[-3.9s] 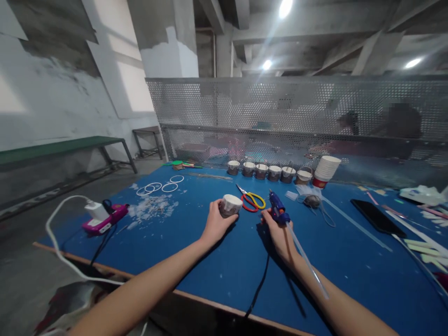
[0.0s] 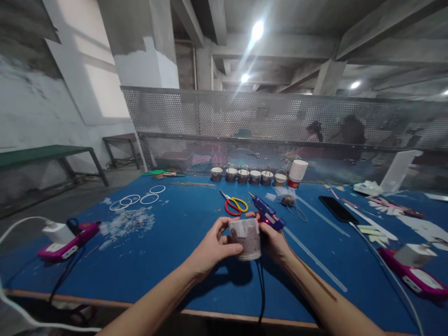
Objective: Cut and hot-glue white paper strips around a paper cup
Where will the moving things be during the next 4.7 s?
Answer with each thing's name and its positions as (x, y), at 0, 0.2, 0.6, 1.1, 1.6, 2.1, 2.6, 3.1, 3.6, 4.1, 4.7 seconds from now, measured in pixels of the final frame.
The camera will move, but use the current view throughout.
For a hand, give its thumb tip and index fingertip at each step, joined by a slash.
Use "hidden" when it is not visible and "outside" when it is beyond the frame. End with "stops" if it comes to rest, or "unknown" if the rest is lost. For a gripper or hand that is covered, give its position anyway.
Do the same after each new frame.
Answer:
paper cup wrapped with paper strips: (245, 239) (235, 231) (232, 236) (226, 225) (229, 225) (230, 227) (228, 227) (224, 228) (224, 232) (216, 234) (220, 230)
blue hot glue gun: (267, 214) (269, 223) (262, 230) (262, 255) (261, 254) (260, 255) (257, 258) (255, 266) (269, 261) (277, 255) (281, 256)
left hand: (243, 247)/(236, 226) (239, 237)/(230, 222) (228, 227)/(225, 233) (220, 225)/(218, 235) (221, 230)/(221, 239) (224, 233)/(227, 238) (223, 233)/(226, 241) (224, 233)/(225, 240) (222, 236)/(218, 251) (220, 249)/(213, 251) (226, 237)/(220, 247)
right hand: (255, 224)/(257, 221) (252, 226)/(250, 223) (246, 234)/(245, 228) (248, 258)/(261, 290) (246, 255)/(260, 291) (247, 256)/(260, 291) (243, 259)/(260, 285) (240, 271)/(255, 285) (255, 262)/(260, 284) (260, 258)/(261, 276) (267, 255)/(267, 277)

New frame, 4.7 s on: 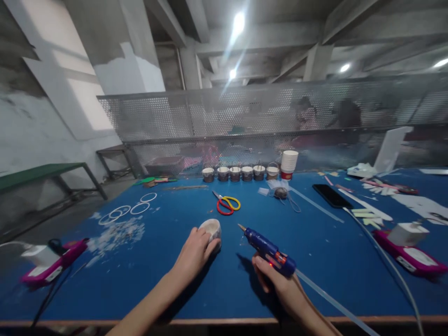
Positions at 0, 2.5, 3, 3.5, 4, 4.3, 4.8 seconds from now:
paper cup wrapped with paper strips: (211, 232) (216, 235) (215, 234) (219, 246) (220, 254) stops
blue hot glue gun: (270, 253) hidden (273, 263) (253, 308) (251, 304) (251, 302) (256, 295)
left hand: (217, 239)/(212, 249) (200, 238)/(200, 232) (206, 236)/(204, 235) (208, 250)/(206, 247) (208, 263)/(206, 262) (206, 265)/(206, 266) (203, 266)/(205, 267)

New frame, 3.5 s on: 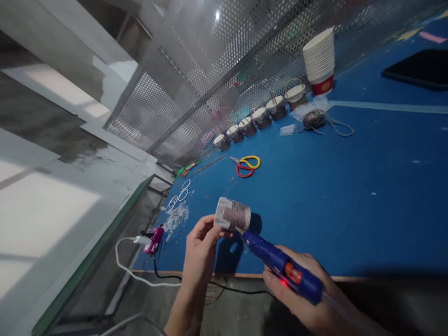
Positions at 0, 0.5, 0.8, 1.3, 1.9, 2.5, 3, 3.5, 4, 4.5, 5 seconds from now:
paper cup wrapped with paper strips: (233, 216) (237, 222) (239, 223) (239, 223) (240, 223) (240, 227) (239, 228) (241, 229) (242, 228) (243, 229) (236, 227)
blue hot glue gun: (281, 266) (279, 263) (278, 261) (282, 255) (283, 251) (281, 253) (284, 254) (284, 260) (280, 273) (279, 274) (286, 279)
left hand: (220, 224)/(221, 220) (224, 234)/(225, 233) (224, 236)/(226, 236) (221, 238)/(224, 237) (223, 239)/(228, 241) (229, 239)/(232, 243) (228, 239)/(232, 245) (228, 236)/(233, 238) (228, 236)/(234, 238) (227, 236)/(232, 239) (224, 230)/(226, 241)

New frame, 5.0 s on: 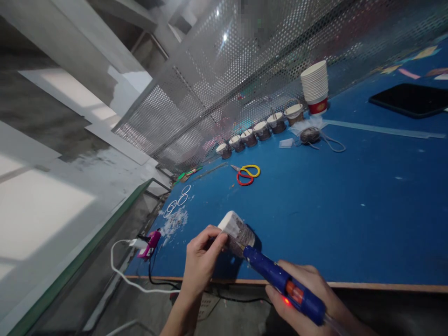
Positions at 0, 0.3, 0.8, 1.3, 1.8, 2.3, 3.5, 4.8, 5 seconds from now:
paper cup wrapped with paper strips: (236, 232) (227, 226) (228, 226) (228, 222) (229, 222) (232, 222) (235, 220) (250, 192) (247, 190)
blue hot glue gun: (283, 283) (286, 278) (302, 272) (304, 270) (306, 262) (308, 262) (307, 248) (262, 175) (260, 170)
left hand: (224, 234)/(225, 245) (231, 233)/(227, 242) (245, 240)/(231, 229) (235, 224)/(228, 237) (235, 243)/(223, 220) (231, 236)/(227, 226) (228, 237)/(224, 230) (223, 236)/(226, 218) (199, 208)/(198, 203)
right hand: (270, 281)/(289, 301) (273, 274)/(292, 297) (282, 268)/(288, 283) (285, 264)/(291, 282) (283, 263)/(294, 280) (283, 261)/(297, 283) (280, 253)/(296, 271) (252, 191)/(261, 187) (248, 184)/(257, 179)

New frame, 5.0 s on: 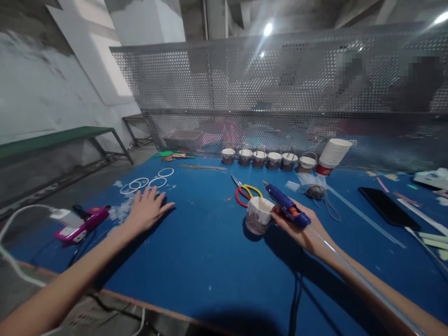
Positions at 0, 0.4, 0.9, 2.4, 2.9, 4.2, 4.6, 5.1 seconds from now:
paper cup wrapped with paper strips: (258, 216) (234, 210) (227, 205) (219, 204) stops
blue hot glue gun: (287, 205) (256, 197) (279, 192) hidden (277, 175) (280, 180) stops
left hand: (180, 203)/(179, 196) (238, 224)/(235, 198) (232, 219)/(224, 196) (189, 156)/(193, 154) (215, 178)/(217, 178) (251, 250)/(250, 263) (251, 240)/(242, 254) (254, 248)/(245, 259)
right hand: (270, 214)/(276, 211) (245, 206)/(245, 207) (256, 200)/(259, 210) unknown

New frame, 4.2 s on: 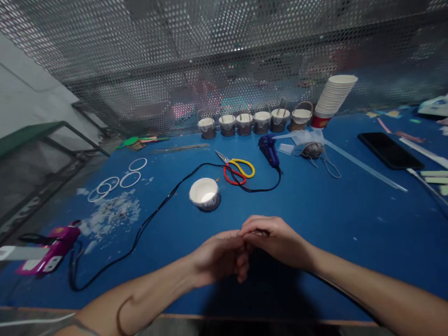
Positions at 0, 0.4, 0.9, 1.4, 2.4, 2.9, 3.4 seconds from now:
left hand: (247, 238)/(248, 250) (245, 229)/(238, 243) (250, 237)/(242, 247) (248, 231)/(239, 242) (242, 226)/(247, 250) (244, 224)/(253, 249) (226, 208)/(248, 217)
right hand: (244, 236)/(241, 245) (245, 235)/(240, 238) (250, 238)/(250, 254) (249, 234)/(245, 243) (254, 220)/(257, 226) (248, 228)/(247, 239) (249, 214)/(249, 217)

